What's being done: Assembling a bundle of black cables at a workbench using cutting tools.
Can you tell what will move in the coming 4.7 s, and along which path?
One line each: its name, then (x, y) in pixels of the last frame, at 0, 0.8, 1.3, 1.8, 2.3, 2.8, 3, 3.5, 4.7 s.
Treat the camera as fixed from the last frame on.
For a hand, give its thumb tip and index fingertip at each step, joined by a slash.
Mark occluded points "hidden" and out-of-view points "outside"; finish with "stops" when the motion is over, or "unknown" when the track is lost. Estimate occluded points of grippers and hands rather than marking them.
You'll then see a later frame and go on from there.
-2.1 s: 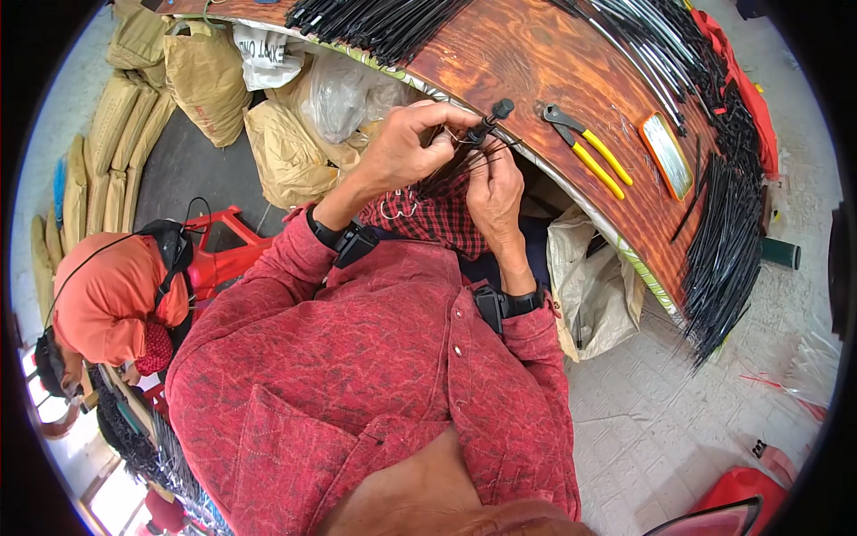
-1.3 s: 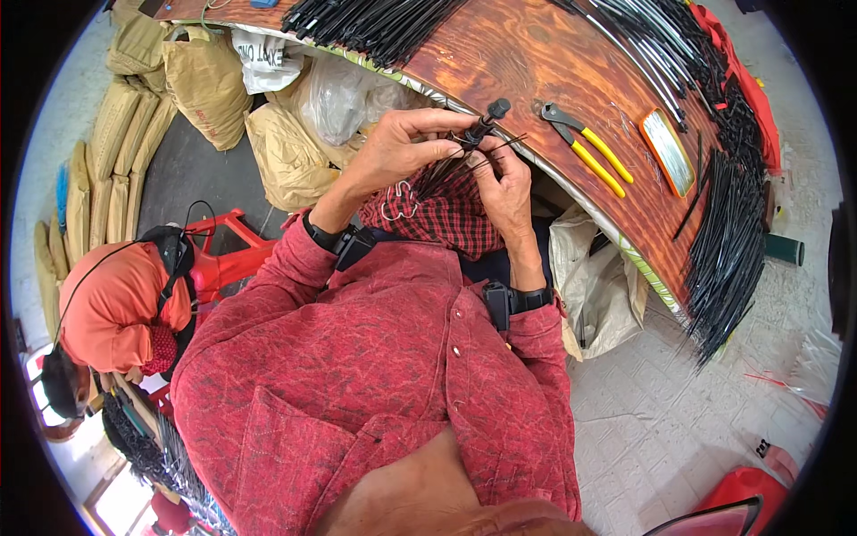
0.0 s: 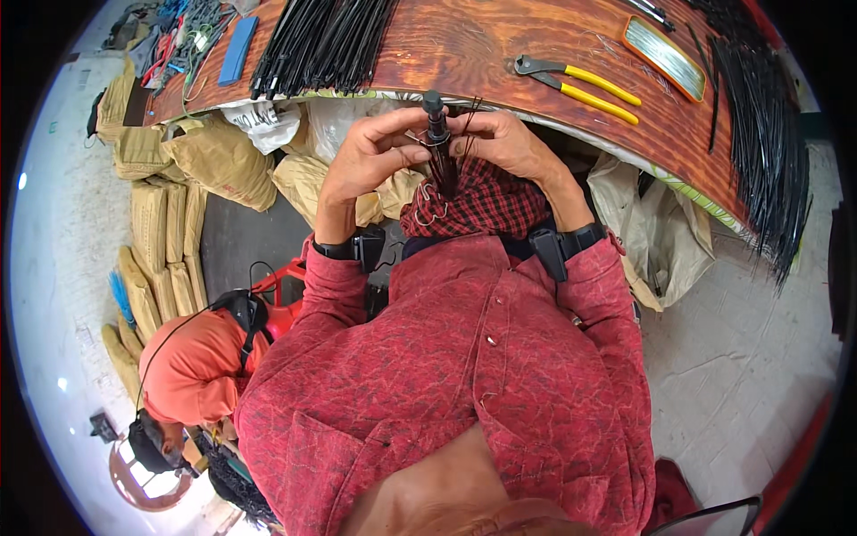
black umbrella frame with ribs: (439, 145) (437, 139) (436, 139) (428, 151) (430, 137) (424, 141) (416, 146) (414, 147) (423, 139)
left hand: (421, 159)/(432, 116) (429, 144)/(433, 105) (411, 140)/(422, 111) (415, 147)/(433, 126) (418, 137)/(428, 107) (409, 146)/(411, 115) (403, 149)/(406, 120) (403, 155)/(407, 122) (413, 143)/(409, 116)
right hand: (452, 148)/(435, 129) (450, 141)/(449, 135) (453, 137)/(445, 127) (443, 155)/(446, 149) (452, 134)/(444, 128) (475, 131)/(444, 122) (447, 159)/(439, 136) (435, 158)/(441, 143) (440, 142)/(458, 131)

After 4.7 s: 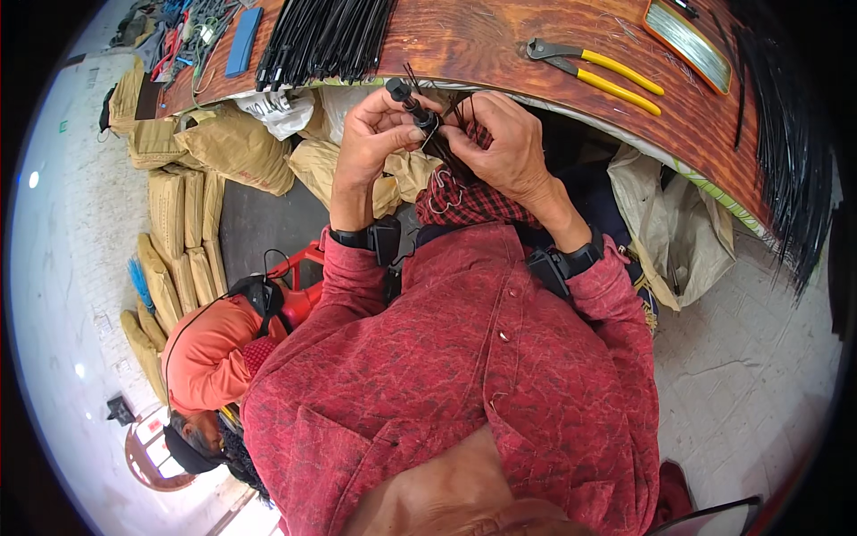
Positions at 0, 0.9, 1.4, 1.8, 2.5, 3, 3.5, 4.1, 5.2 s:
black umbrella frame with ribs: (431, 129) (433, 129) (422, 136) (409, 137) (411, 139) (405, 151) (406, 153) (409, 156) (394, 148)
left hand: (420, 133)/(416, 105) (418, 130)/(419, 102) (405, 134)/(410, 108) (386, 135)/(393, 111) (389, 130)/(392, 112) (382, 148)/(392, 121) (384, 152)/(389, 126) (382, 155)/(391, 127) (357, 142)/(360, 116)
right hand: (449, 131)/(468, 120) (454, 131)/(463, 121) (441, 131)/(446, 128) (433, 149)/(438, 133) (445, 148)/(448, 143) (459, 144)/(442, 147) (444, 159)/(439, 156) (444, 159)/(442, 156) (477, 177)/(474, 171)

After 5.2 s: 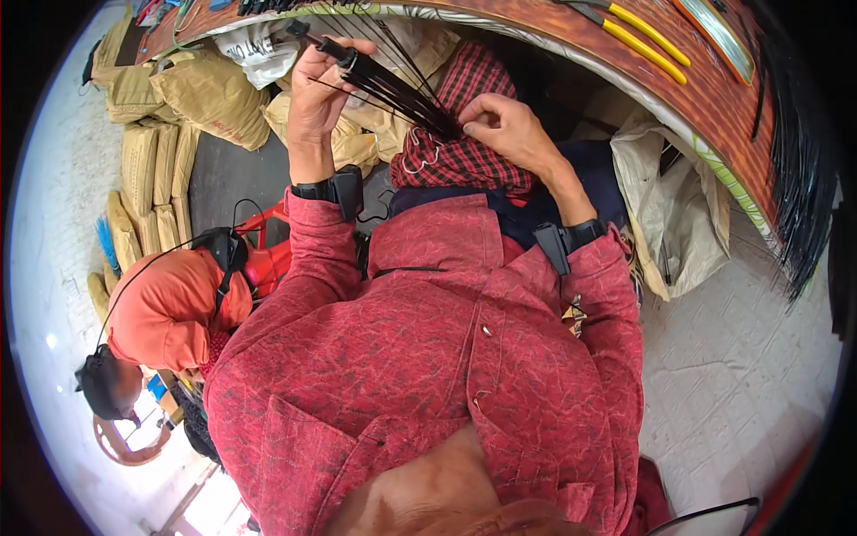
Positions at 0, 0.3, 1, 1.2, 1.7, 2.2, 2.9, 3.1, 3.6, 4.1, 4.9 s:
black umbrella frame with ribs: (379, 83) (373, 83) (375, 81) (377, 81) (375, 81) (373, 75) (398, 67) (399, 66) (403, 72) (410, 74) (414, 74)
left hand: (338, 68)/(346, 42) (332, 71)/(337, 45) (336, 74)/(342, 47) (339, 72)/(345, 44) (340, 71)/(345, 42) (349, 72)/(356, 41) (386, 65)/(379, 47) (387, 66)/(377, 48) (385, 68)/(384, 49) (397, 71)/(394, 50) (401, 76)/(398, 48)
right hand: (469, 127)/(466, 121) (456, 134)/(459, 124) (458, 124)/(455, 119) (463, 127)/(445, 104) (459, 133)/(445, 114) (444, 124)/(433, 113) (424, 102)/(431, 84) (421, 103)/(428, 84) (425, 82)/(434, 75) (432, 82)/(443, 70) (435, 81)/(448, 71)

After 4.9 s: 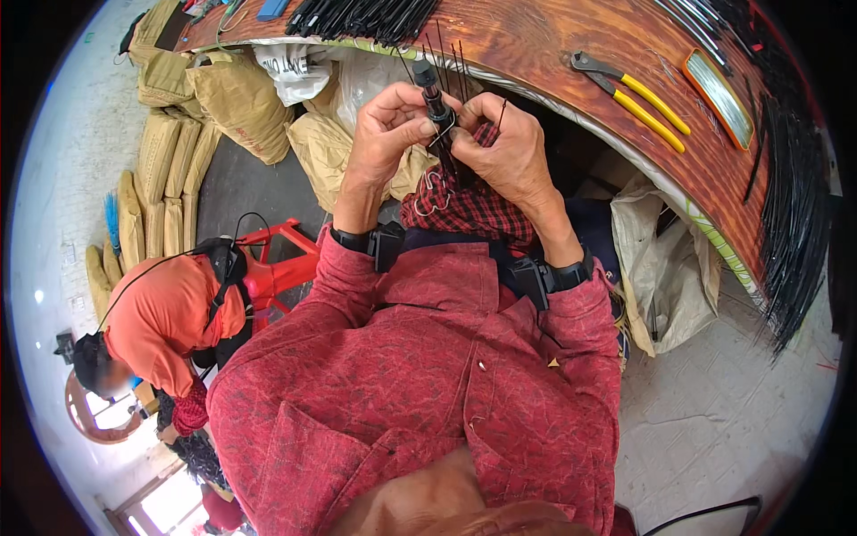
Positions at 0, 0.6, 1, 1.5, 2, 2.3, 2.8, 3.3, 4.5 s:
black umbrella frame with ribs: (442, 125) (444, 120) (444, 113) (447, 114) (449, 114) (458, 109) (469, 101) (464, 104) (444, 108)
left hand: (431, 125)/(431, 98) (433, 117)/(428, 98) (434, 109)/(429, 92) (436, 114)/(432, 95) (438, 111)/(438, 89) (448, 108)/(446, 82) (461, 103)/(461, 75) (458, 109)/(456, 80) (440, 104)/(436, 79)
right hand: (459, 133)/(472, 125) (462, 132)/(471, 122) (455, 147)/(468, 136) (456, 138)/(469, 134) (455, 136)/(468, 132) (465, 126)/(473, 125) (473, 122)/(483, 126) (468, 127)/(478, 125) (453, 125)/(465, 125)

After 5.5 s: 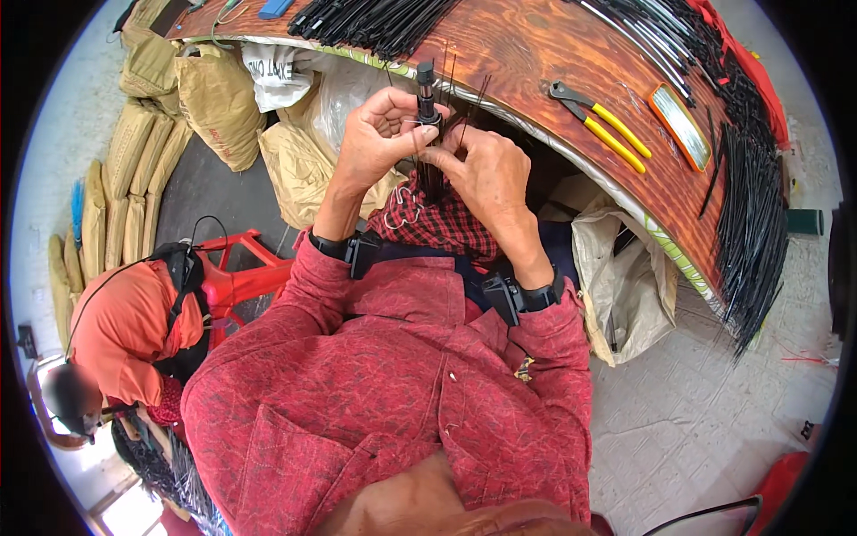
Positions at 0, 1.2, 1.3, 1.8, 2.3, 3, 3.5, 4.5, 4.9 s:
black umbrella frame with ribs: (427, 130) (415, 139) (412, 138) (408, 149) (401, 147) (404, 151) (410, 156) (431, 142) (429, 145)
left hand: (429, 133)/(419, 114) (411, 139)/(402, 116) (407, 141)/(398, 120) (409, 148)/(397, 129) (398, 154)/(393, 121) (405, 158)/(395, 126) (412, 165)/(392, 140) (430, 140)/(438, 103) (428, 148)/(432, 101)
right hand: (427, 153)/(453, 154) (425, 150)/(434, 139) (422, 158)/(432, 146) (428, 190)/(433, 177) (425, 185)/(431, 174) (422, 162)/(439, 163) (428, 170)/(450, 157) (449, 150)/(411, 160) (447, 151)/(410, 162)

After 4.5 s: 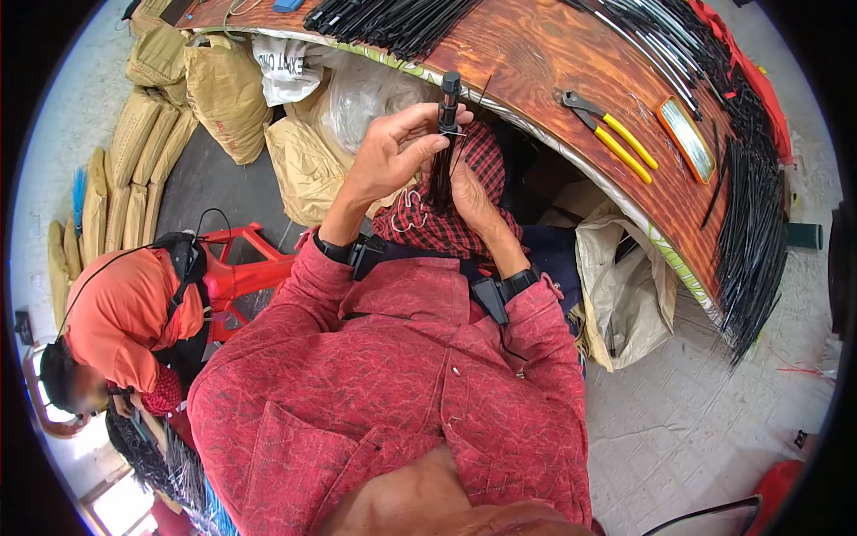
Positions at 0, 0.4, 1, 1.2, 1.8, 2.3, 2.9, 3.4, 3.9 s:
black umbrella frame with ribs: (445, 142) (443, 145) (467, 141) (478, 140) (475, 155) (479, 151) (470, 148) (467, 145) (474, 152)
yellow-handled cutting pliers: (607, 130) (607, 130) (607, 130) (607, 130) (607, 130) (607, 130) (539, 184) (526, 197) (528, 202)
left hand: (446, 140)/(455, 105) (443, 149)/(449, 103) (473, 150)/(484, 142) (489, 149)/(490, 137) (481, 166)/(487, 151) (493, 160)/(499, 154) (484, 155)/(505, 124) (480, 155)/(500, 147) (480, 164)/(501, 158)
right hand: (461, 151)/(422, 159) (459, 152)/(422, 161) (507, 147)/(508, 133) (478, 158)/(503, 134) (504, 159)/(487, 170) (612, 135)/(630, 121) (531, 200)/(522, 212) (523, 222)/(521, 219) (528, 226)/(526, 220)

